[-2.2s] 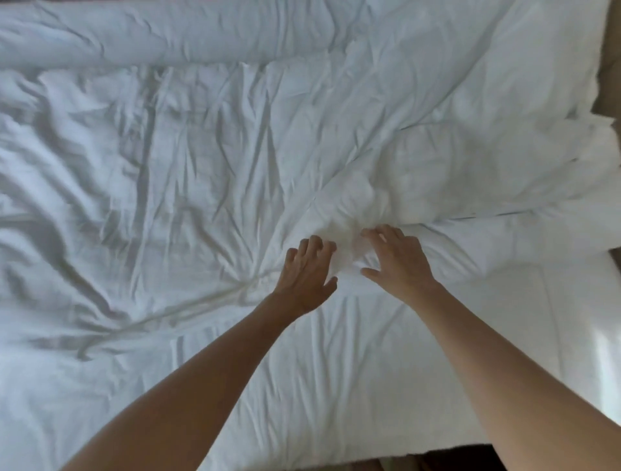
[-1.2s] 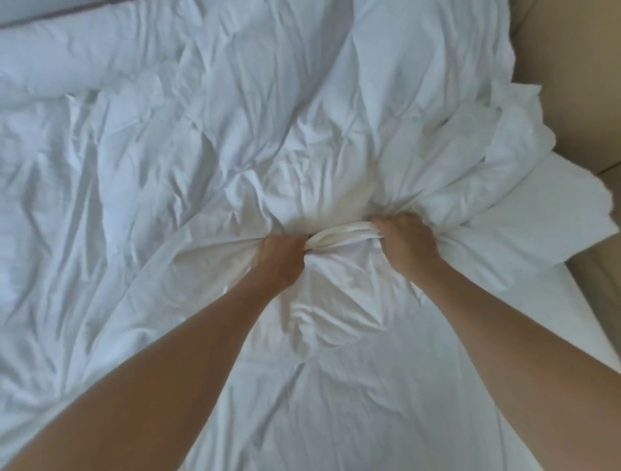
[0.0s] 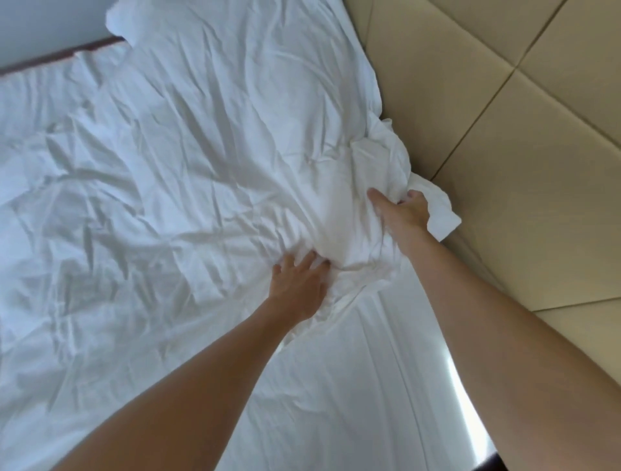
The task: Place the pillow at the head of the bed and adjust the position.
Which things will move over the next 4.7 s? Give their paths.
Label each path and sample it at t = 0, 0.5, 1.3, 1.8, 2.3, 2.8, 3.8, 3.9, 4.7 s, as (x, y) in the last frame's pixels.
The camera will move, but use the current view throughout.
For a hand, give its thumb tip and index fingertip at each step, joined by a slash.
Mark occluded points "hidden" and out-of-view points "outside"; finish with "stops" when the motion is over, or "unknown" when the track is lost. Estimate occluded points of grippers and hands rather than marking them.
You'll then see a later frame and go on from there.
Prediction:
white duvet: (194, 204) (230, 174) (173, 190) (66, 252) outside outside outside outside outside
left hand: (325, 281)/(329, 255) (353, 279)/(355, 238) (345, 218)/(289, 178) (194, 234)/(181, 234) outside outside outside outside outside
right hand: (370, 189)/(403, 192) (446, 221)/(446, 207) (326, 270)/(307, 253) (259, 295)/(279, 239) outside outside outside (41, 456)/(41, 369) (94, 422)/(87, 356)

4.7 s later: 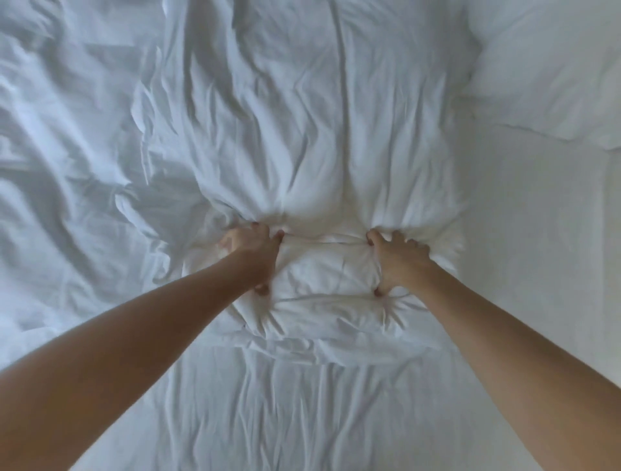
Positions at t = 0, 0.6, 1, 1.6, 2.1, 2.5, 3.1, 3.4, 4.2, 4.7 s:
white duvet: (281, 165) (298, 173) (295, 160) (305, 128) (303, 137) (279, 162) (210, 180) (180, 176) (0, 161) outside
left hand: (270, 295)/(279, 226) (267, 228)/(283, 152) (299, 158)/(292, 112) (293, 126)/(301, 54) (297, 130)/(301, 68) (287, 150)/(271, 113) (240, 278)/(220, 227) (232, 308)/(221, 245) outside outside
right hand: (376, 297)/(374, 243) (367, 229)/(366, 152) (366, 159)/(378, 99) (363, 130)/(359, 52) (356, 142)/(360, 62) (362, 152)/(368, 135) (258, 282)/(324, 262) (229, 303)/(275, 243) (18, 251)/(80, 210) outside

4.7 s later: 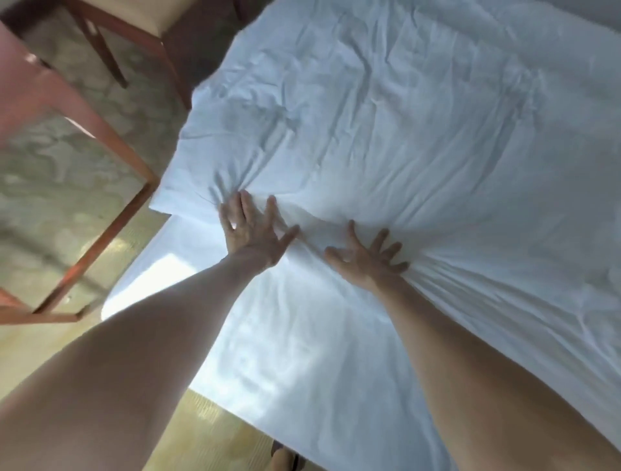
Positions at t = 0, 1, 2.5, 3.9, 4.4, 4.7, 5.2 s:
white duvet: (408, 175) (428, 176) outside outside outside outside (575, 217)
left hand: (297, 227)/(270, 193) (355, 174)/(356, 157) (601, 320)/(572, 266) (500, 339)/(517, 292) (521, 286)/(525, 253) (552, 207)/(610, 143) (502, 209)/(538, 160)
right hand: (324, 250)/(349, 222) (385, 55)/(385, 95) outside outside outside outside (597, 211)/(612, 178)

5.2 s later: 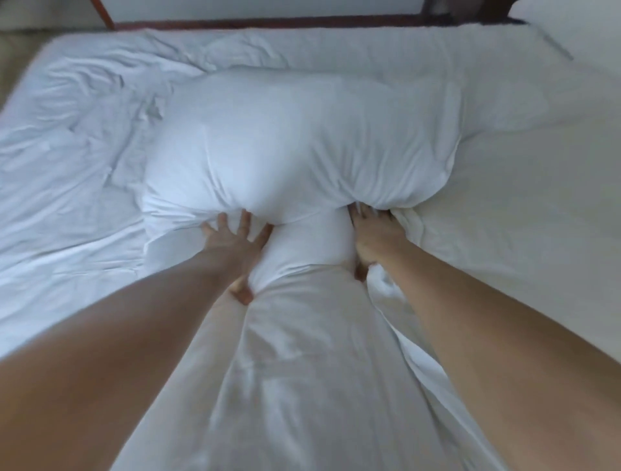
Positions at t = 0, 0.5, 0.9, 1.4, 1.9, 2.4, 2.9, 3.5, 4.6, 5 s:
white duvet: (340, 262) (318, 255) (318, 239) (312, 236) (321, 291) (376, 372) (385, 386) hidden outside outside
left hand: (250, 303)/(269, 217) (232, 215)/(225, 154) (237, 224)/(264, 140) (247, 223)/(273, 144) (247, 257)/(243, 227) outside/(174, 398) outside unknown
right hand: (360, 240)/(355, 197) (350, 192)/(373, 89) (335, 207)/(339, 114) (329, 211)/(330, 126) (337, 241)/(354, 211) outside/(411, 402) outside unknown

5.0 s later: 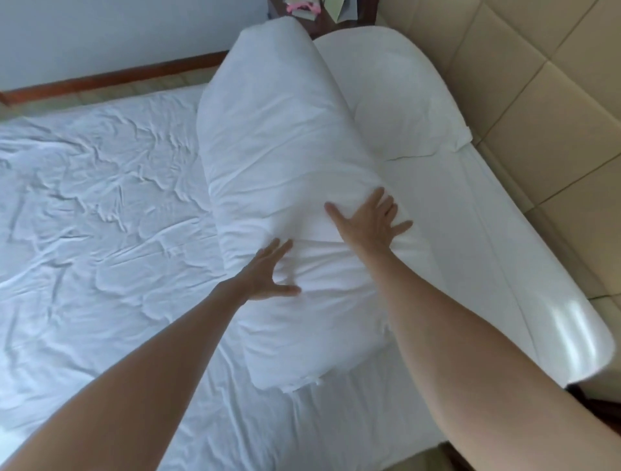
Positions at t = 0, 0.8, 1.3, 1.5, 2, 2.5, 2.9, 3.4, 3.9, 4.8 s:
white duvet: (301, 214) (304, 222) (329, 220) (312, 224) (321, 217) (323, 222) (324, 227) (315, 224) (316, 216) (323, 240)
left hand: (298, 292)/(286, 238) (280, 247)/(270, 266) (336, 231)/(320, 239) (345, 275)/(317, 251) (366, 306)/(343, 252) (327, 223)/(316, 196) (313, 214)/(306, 166) (309, 203)/(305, 167) (298, 182)/(295, 135) (266, 211)/(253, 230)
right hand: (329, 205)/(383, 190) (375, 208)/(385, 218) (432, 211)/(437, 179) (404, 268)/(395, 212) (412, 281)/(398, 227) (349, 197)/(337, 168) (353, 207)/(353, 145) (335, 190)/(337, 144) (319, 168)/(318, 120) (389, 189)/(400, 213)

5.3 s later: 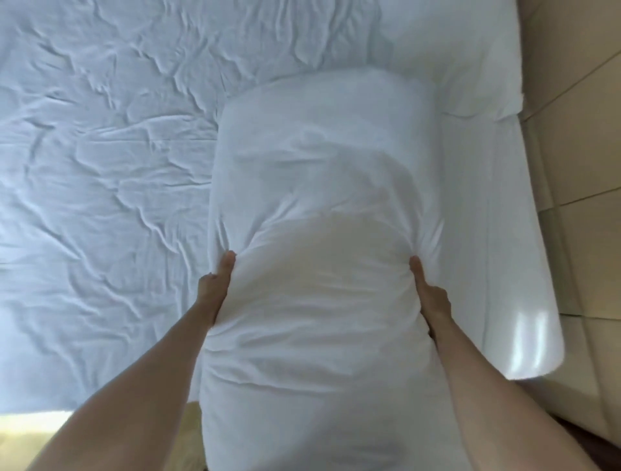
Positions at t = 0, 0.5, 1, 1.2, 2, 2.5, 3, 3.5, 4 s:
white duvet: (325, 272) (347, 268) (398, 259) (418, 257) (489, 235) stops
white pillow: (461, 49) (461, 49) (461, 49) (461, 49) (461, 49) (461, 49) (461, 49) (461, 49) (455, 11)
left hand: (233, 250)/(225, 274) (211, 281)/(211, 306) (280, 295)/(272, 315) (353, 287)/(326, 302) (529, 257)/(509, 270) (567, 210)/(552, 217) (566, 101)/(550, 111) (445, 54)/(440, 64) (433, 64)/(400, 73)
right hand: (416, 254)/(416, 290) (488, 343)/(461, 358) (605, 415)/(558, 427) outside/(600, 414) outside outside outside (566, 41)/(563, 47) (507, 72)/(507, 76)

